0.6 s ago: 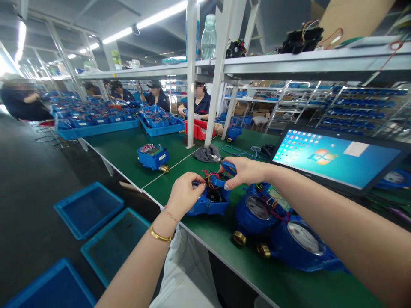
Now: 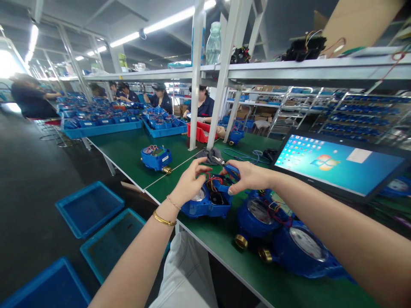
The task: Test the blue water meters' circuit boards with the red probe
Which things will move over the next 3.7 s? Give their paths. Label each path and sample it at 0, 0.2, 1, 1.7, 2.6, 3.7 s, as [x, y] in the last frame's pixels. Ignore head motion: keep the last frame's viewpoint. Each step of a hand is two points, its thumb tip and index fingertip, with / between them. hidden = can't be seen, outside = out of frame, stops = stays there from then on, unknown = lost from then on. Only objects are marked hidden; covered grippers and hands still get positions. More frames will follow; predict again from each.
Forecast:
blue water meter: [208, 199] [207, 199] [207, 198] [207, 199] [211, 200] [217, 201]
blue-handled cutting pliers: [229, 170] [228, 171] [228, 171] [227, 173] [232, 171] [209, 224]
left hand: [204, 177]/[209, 163] [207, 170]/[208, 177] [211, 177]/[208, 182] [212, 176]/[206, 178] [204, 178]/[203, 182] [206, 184]/[204, 188]
right hand: [228, 193]/[223, 174] [227, 196]/[222, 174] [227, 195]/[222, 172] [227, 197]/[222, 175] [229, 190]/[225, 177] [211, 213]/[202, 216]

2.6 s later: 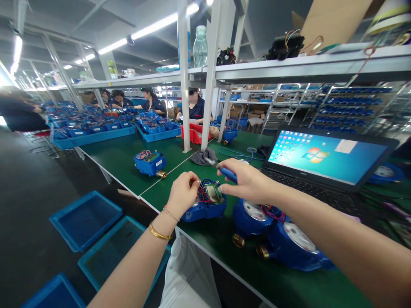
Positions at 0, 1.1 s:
blue-handled cutting pliers: [224, 172] [204, 227]
right hand: [222, 191]/[218, 178] [206, 215]/[197, 219]

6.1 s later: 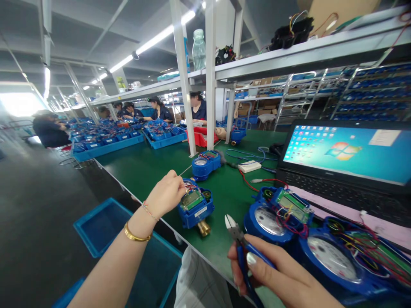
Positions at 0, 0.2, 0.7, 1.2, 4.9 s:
blue water meter: [195, 206] [195, 206] [190, 205] [188, 204] [196, 190]
blue-handled cutting pliers: [243, 250] [234, 216] [207, 212] [200, 212] hidden
left hand: [184, 188]/[182, 194] [185, 184]/[186, 189] [188, 183]/[187, 187] [188, 181]/[187, 186] [218, 193]/[193, 178]
right hand: [247, 253]/[230, 258] [228, 222]/[230, 240] [203, 196]/[198, 211] [198, 194]/[192, 208] unknown

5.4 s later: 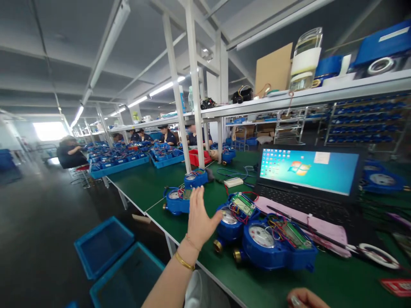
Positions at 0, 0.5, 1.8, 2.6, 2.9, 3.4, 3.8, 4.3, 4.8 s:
blue water meter: [234, 216] [230, 208] [221, 203] stops
blue water meter: [277, 243] [277, 243] [277, 271] [272, 246] [280, 264] [286, 263] [296, 266] [296, 266] [299, 261]
red probe with cable: hidden hidden hidden hidden [250, 183] [284, 184] [296, 207] [299, 209] [325, 223]
left hand: [219, 210]/[202, 188] [230, 219]/[220, 197] [252, 284]/[258, 237] [265, 265]/[261, 246] [280, 293]/[259, 236] [274, 253]/[256, 219] [280, 219]/[280, 227] [279, 218]/[283, 238] [305, 279]/[314, 282]

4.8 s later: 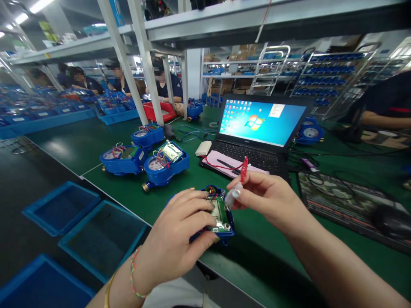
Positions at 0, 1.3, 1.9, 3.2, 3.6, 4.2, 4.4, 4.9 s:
blue water meter: [211, 216] [205, 213] [206, 211] hidden hidden [201, 210] [203, 209] [202, 213]
red probe with cable: [241, 179] [225, 202] [224, 201] [214, 207] [218, 207] [219, 211] [222, 206] [221, 205]
left hand: [211, 230]/[218, 231] [193, 226]/[197, 235] [194, 226]/[198, 234] unknown
right hand: [230, 191]/[231, 191] [219, 220]/[219, 222] [218, 221]/[217, 223] [210, 229]/[224, 222] [218, 229]/[225, 228] [218, 227]/[218, 229] [218, 224]/[218, 230] [216, 221]/[219, 229]

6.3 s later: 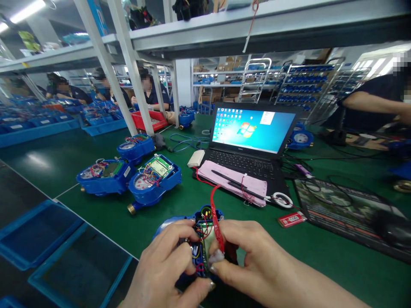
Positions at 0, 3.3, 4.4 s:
blue water meter: [154, 181] [154, 181] [172, 236]
red probe with cable: [219, 239] [238, 228] [236, 227]
left hand: [196, 267]/[190, 281] [232, 250]/[237, 238] [159, 260]/[157, 215]

